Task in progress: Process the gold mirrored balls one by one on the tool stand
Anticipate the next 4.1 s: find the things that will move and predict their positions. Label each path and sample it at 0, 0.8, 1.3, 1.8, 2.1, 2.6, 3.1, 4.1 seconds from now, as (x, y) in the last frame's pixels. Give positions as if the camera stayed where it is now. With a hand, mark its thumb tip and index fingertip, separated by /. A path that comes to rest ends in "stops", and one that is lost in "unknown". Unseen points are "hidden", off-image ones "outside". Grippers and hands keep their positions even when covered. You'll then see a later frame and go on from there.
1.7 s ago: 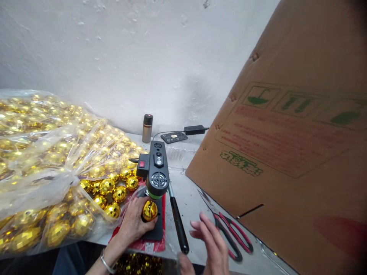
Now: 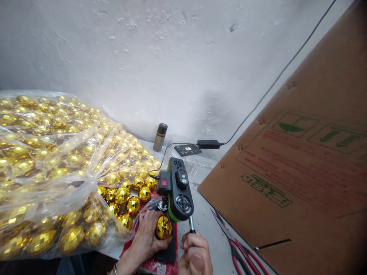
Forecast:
drill press lever with black grip: (194, 246) (200, 248) (197, 248) (202, 247) (200, 253) (191, 258) (189, 256) (195, 242)
gold mirrored ball: (163, 227) (155, 255) hidden hidden hidden hidden hidden hidden
gold mirrored ball: (133, 205) (133, 205) (140, 207) (158, 225) (160, 228) (161, 228) (161, 228) (164, 226)
left hand: (163, 237)/(165, 218) (152, 235)/(149, 209) (143, 209)/(140, 193) (159, 231)/(153, 214) (160, 235)/(159, 217) (161, 238)/(162, 220) (161, 237)/(163, 217) (165, 234)/(165, 212)
right hand: (195, 254)/(180, 267) (199, 232)/(188, 248) (196, 235)/(186, 253) (205, 227)/(195, 252) (199, 231)/(189, 248) (194, 246)/(181, 262) (193, 250)/(178, 258) (193, 242)/(182, 251)

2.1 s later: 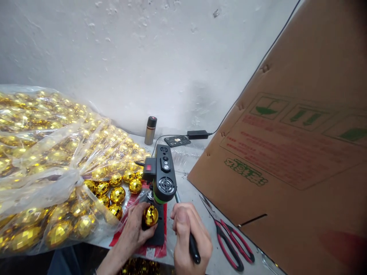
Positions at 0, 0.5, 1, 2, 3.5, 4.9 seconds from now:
drill press lever with black grip: (189, 234) (181, 239) (179, 238) (185, 225) (184, 219) (184, 236)
gold mirrored ball: (118, 196) (118, 196) (118, 196) (118, 196) (149, 212) (152, 214)
left hand: (151, 222)/(150, 206) (153, 225)/(154, 209) (153, 224)/(154, 206) (157, 221)/(156, 201) (151, 217)/(149, 200) (154, 226)/(155, 207)
right hand: (179, 211)/(170, 227) (177, 226)/(165, 241) (176, 229)/(163, 238) (176, 222)/(167, 232) (181, 206)/(172, 229) (176, 228)/(165, 241)

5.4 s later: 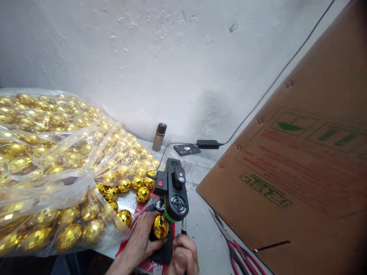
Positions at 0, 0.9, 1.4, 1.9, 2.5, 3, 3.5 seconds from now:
drill press lever with black grip: (184, 251) (199, 258) (203, 259) (204, 258) hidden hidden hidden
gold mirrored ball: (161, 227) outside hidden hidden hidden hidden hidden
gold mirrored ball: (124, 219) (124, 217) (137, 209) (156, 221) (161, 228) stops
left hand: (160, 238)/(161, 216) (127, 216)/(129, 208) (138, 208)/(134, 197) (155, 225)/(151, 209) (159, 239)/(160, 216) (159, 241)/(159, 216) (161, 238)/(160, 216)
right hand: (185, 249)/(171, 256) (192, 234)/(179, 251) (194, 232)/(183, 251) (195, 233)/(180, 250) unknown

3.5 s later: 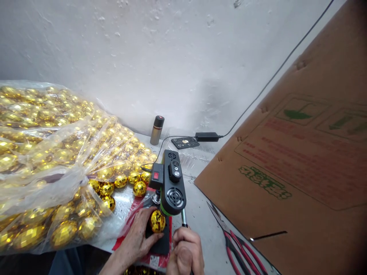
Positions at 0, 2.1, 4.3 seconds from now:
drill press lever with black grip: hidden (205, 250) (188, 243)
gold mirrored ball: (139, 189) (152, 215) (158, 221)
left hand: (158, 231)/(157, 210) (155, 221)/(151, 203) (159, 230)/(160, 212)

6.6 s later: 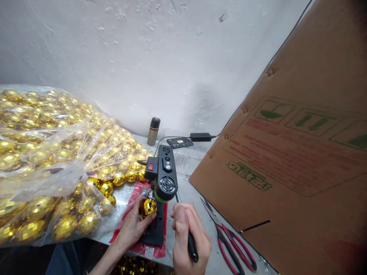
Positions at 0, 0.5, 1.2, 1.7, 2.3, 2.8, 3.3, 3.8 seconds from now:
drill press lever with black grip: (188, 232) (184, 236) (178, 234) (177, 233) (169, 233) (175, 233) (182, 232) (184, 236)
gold mirrored ball: (149, 207) (153, 214) (154, 216) (154, 216) (155, 215) (142, 242) hidden hidden
gold mirrored ball: (119, 180) (119, 180) (119, 180) (119, 180) (119, 180) (119, 180) (121, 179) (143, 207)
left hand: (155, 211)/(149, 200) (153, 224)/(154, 205) (154, 227)/(155, 207) (154, 227)/(155, 207) (154, 226)/(156, 206) (139, 223)/(139, 199) (127, 186)/(128, 174) (146, 211)/(148, 197)
right hand: (180, 211)/(169, 225) (178, 218)/(166, 232) (175, 227)/(163, 241) (175, 229)/(164, 241) (168, 234)/(158, 241) unknown

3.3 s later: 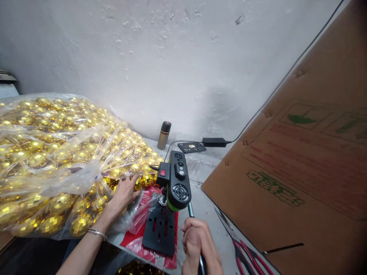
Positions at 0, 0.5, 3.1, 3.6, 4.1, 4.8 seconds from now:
gold mirrored ball: (131, 182) (154, 213) (162, 220) (161, 219) (148, 252) hidden
gold mirrored ball: hidden hidden (137, 197) (137, 197) (138, 195) (148, 205)
left hand: (137, 188)/(138, 177) (156, 216)/(158, 202) (165, 234)/(166, 216) (169, 235)/(167, 215) (144, 205)/(142, 191) (152, 206)/(150, 195)

